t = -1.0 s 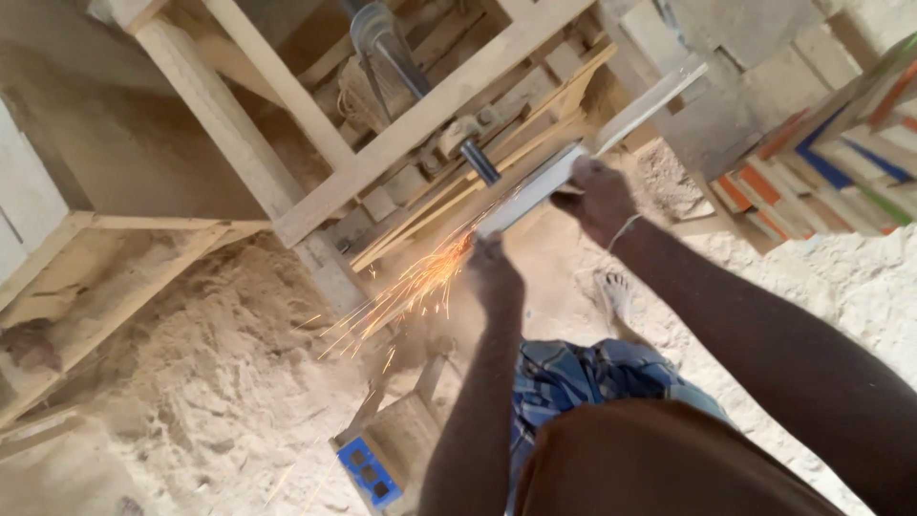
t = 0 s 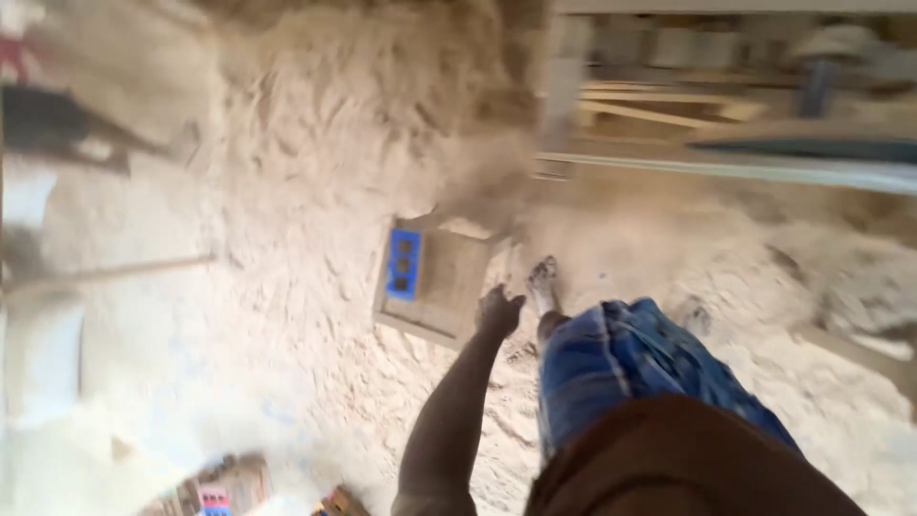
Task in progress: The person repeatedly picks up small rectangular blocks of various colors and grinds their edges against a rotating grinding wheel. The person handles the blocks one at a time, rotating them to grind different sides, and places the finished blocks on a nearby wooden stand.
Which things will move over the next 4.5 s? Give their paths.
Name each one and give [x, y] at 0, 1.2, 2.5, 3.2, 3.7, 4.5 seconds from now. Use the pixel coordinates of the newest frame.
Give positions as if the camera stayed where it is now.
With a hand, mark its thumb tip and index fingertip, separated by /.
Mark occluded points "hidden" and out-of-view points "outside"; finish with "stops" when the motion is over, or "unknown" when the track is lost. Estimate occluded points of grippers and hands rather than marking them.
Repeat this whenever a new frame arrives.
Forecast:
blue block with three square holes: [404, 264] [749, 254] outside [702, 200] outside [754, 246]
left hand: [524, 297]/[501, 283] [706, 225]/[693, 201] [802, 268]/[808, 230] [632, 201]/[635, 200] [801, 212]/[792, 215] [730, 220]/[726, 216]

